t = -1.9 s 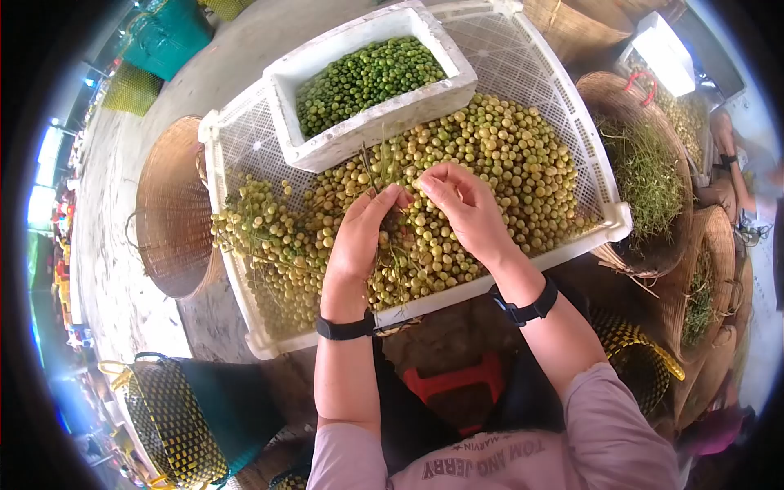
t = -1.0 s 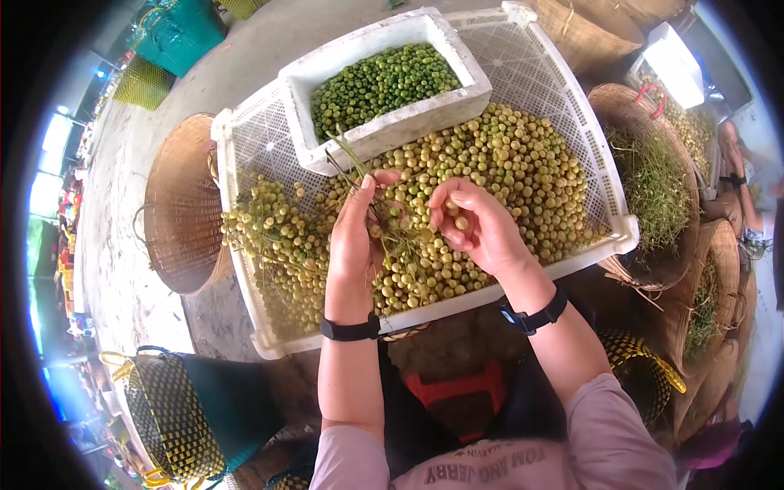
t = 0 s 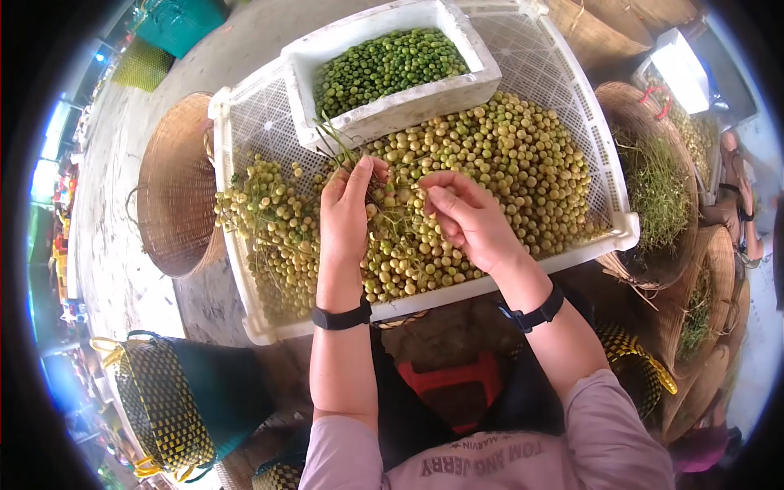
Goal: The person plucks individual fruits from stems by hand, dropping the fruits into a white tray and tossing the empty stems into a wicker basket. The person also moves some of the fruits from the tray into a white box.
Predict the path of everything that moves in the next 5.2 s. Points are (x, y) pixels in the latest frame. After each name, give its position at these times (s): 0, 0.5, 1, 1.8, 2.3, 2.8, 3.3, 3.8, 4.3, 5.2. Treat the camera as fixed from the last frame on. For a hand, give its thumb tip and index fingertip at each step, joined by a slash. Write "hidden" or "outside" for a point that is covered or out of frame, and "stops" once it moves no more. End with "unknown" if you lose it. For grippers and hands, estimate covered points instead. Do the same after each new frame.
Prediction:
bunch of green fruit stems: (379, 194) (385, 196) (368, 199) (289, 200) (269, 207) (377, 178) (349, 220) (287, 208) (282, 214) (283, 206)
left hand: (365, 160)/(384, 170) (376, 159)/(394, 166) (343, 156)/(362, 158) (251, 183)/(266, 180) (231, 192)/(245, 186) (391, 175)/(387, 172) (342, 177)/(366, 179) (240, 179)/(253, 172) (235, 186)/(248, 177) (242, 180)/(253, 171)
right hand: (433, 193)/(420, 195) (420, 201)/(415, 207) (467, 167)/(444, 169) (452, 182)/(450, 169) (403, 147)/(409, 142) (412, 160)/(418, 151) (420, 216)/(402, 208) (477, 208)/(477, 173) (471, 170)/(468, 156) (499, 241)/(500, 230)

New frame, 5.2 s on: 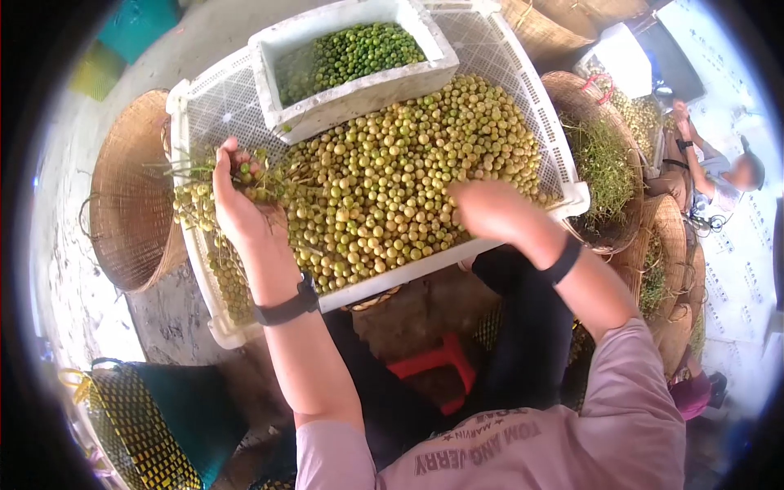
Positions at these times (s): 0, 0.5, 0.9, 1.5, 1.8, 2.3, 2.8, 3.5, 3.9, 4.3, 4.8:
bunch of green fruit stems: (260, 179) (299, 168) (344, 163) (363, 146) (347, 143) (371, 142) (363, 153) (343, 158) (331, 164) (325, 166) (306, 171)
left hand: (218, 152)/(230, 144) (274, 128)/(290, 128) (326, 126)/(345, 129) (369, 137)/(378, 139) (355, 135)/(366, 140) (390, 136)/(390, 142) (352, 130)/(370, 137) (327, 127)/(349, 131) (307, 129)/(324, 130) (301, 134)/(315, 133) (283, 133)/(293, 131)
right hand: (464, 210)/(464, 201) (412, 207)/(413, 190) (430, 190)/(435, 185) (402, 170)/(400, 167) (434, 142)/(420, 147) (404, 161)/(404, 169) (420, 153)/(413, 153) (443, 134)/(420, 142) (443, 133)/(421, 149) (434, 139)/(416, 156) (408, 47)/(409, 50)

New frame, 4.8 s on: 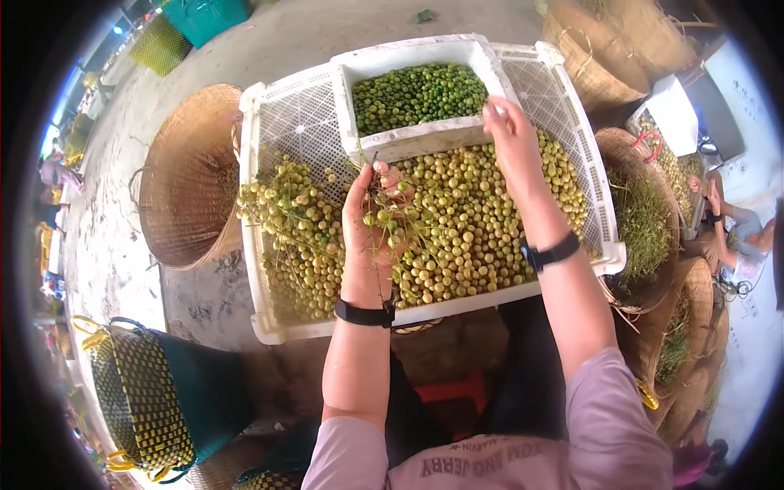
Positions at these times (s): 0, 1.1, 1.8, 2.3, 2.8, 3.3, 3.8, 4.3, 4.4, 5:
bunch of green fruit stems: (385, 206) (409, 205) (413, 190) (400, 190) (425, 198) (418, 197) (416, 193) (406, 188) (409, 181) (435, 189)
left hand: (368, 167)/(378, 167) (378, 175)/(395, 176) (386, 168)/(402, 160) (376, 166)/(390, 165) (404, 171)/(410, 172) (390, 172)/(406, 170) (386, 178)/(399, 167) (374, 168)/(387, 166) (377, 169)/(391, 163) (430, 174)/(436, 167)
right hand: (486, 105)/(484, 105) (425, 237)/(437, 223) (440, 224)/(436, 228) (458, 228)/(449, 238) (452, 211)/(451, 203) (450, 218)/(440, 224) (467, 210)/(449, 218) (488, 204)/(479, 222) (476, 207)/(468, 234) (460, 209)/(449, 216)

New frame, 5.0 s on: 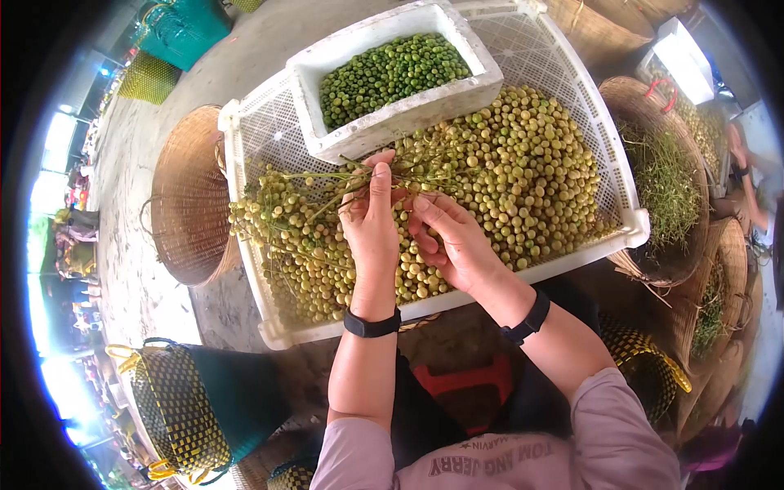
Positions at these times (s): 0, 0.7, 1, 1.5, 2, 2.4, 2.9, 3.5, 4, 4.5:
bunch of green fruit stems: (390, 181) (402, 180) (390, 179) (363, 182) (411, 180) (411, 179) (357, 175) (407, 182) (412, 189) (415, 188)
left hand: (378, 167)/(389, 156) (383, 169)/(394, 158) (379, 169)/(389, 159) (384, 171)/(385, 165) (419, 175)/(420, 170) (414, 173)/(414, 167) (344, 170)/(350, 160) (388, 175)/(396, 162) (392, 175)/(403, 167) (393, 177)/(407, 169)
right hand: (420, 200)/(413, 208) (434, 190)/(418, 194) (429, 201)/(425, 212) (469, 174)/(455, 202) (450, 182)/(454, 181) (438, 188)/(443, 184) (490, 165)/(470, 165) (443, 187)/(436, 186) (440, 197)/(430, 191) (448, 174)/(437, 169)

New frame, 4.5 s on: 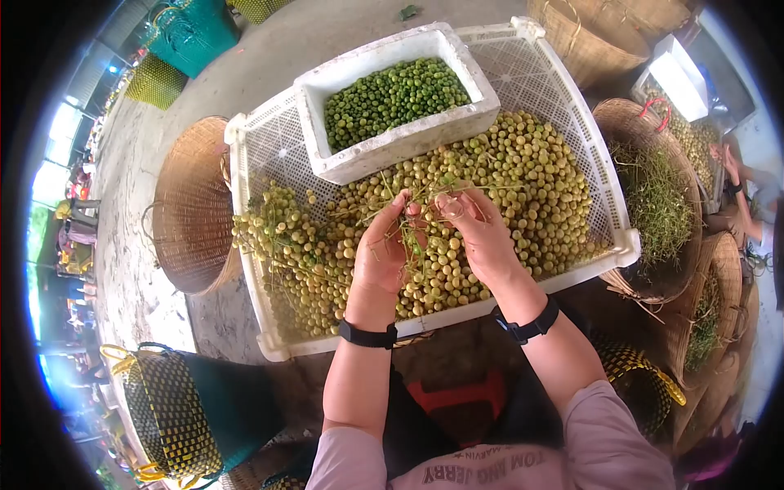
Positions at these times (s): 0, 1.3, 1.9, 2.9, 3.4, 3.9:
bunch of green fruit stems: (414, 211) (385, 212) (376, 219) (384, 204) (355, 201) (391, 212)
left hand: (394, 200)/(407, 193) (360, 192)/(375, 186) (357, 194)/(368, 189) (367, 194)/(376, 182) (342, 193)/(345, 183) (400, 207)/(398, 198)
right hand: (445, 198)/(435, 194) (427, 219)/(420, 218) (419, 228)/(408, 236) (433, 223)/(427, 224) (472, 194)/(461, 200) (447, 195)/(448, 194)

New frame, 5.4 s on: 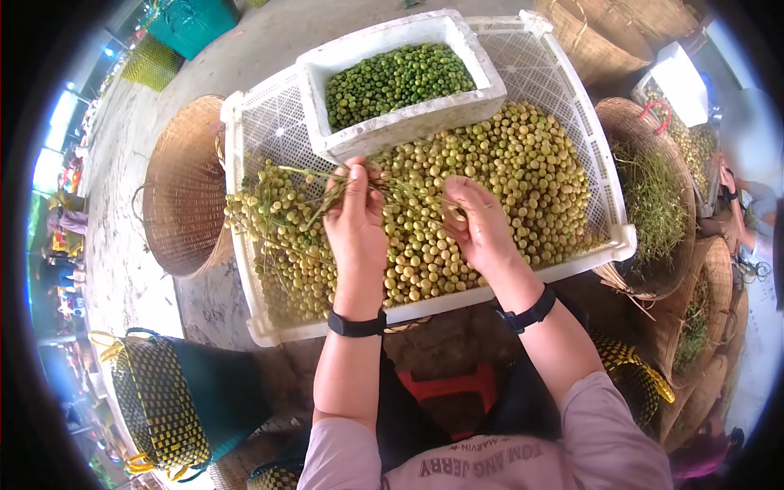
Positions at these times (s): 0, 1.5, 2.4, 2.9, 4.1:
bunch of green fruit stems: (368, 184) (314, 223) (556, 238) (682, 176) (647, 195)
left hand: (355, 171)/(357, 160) (302, 219)/(312, 219) (583, 275)/(578, 255) (578, 335)/(573, 313) (509, 291)/(502, 280)
right hand: (451, 185)/(450, 192) (418, 181)/(417, 197) (571, 295)/(576, 248) (688, 194)/(707, 177) (598, 216)/(611, 191)

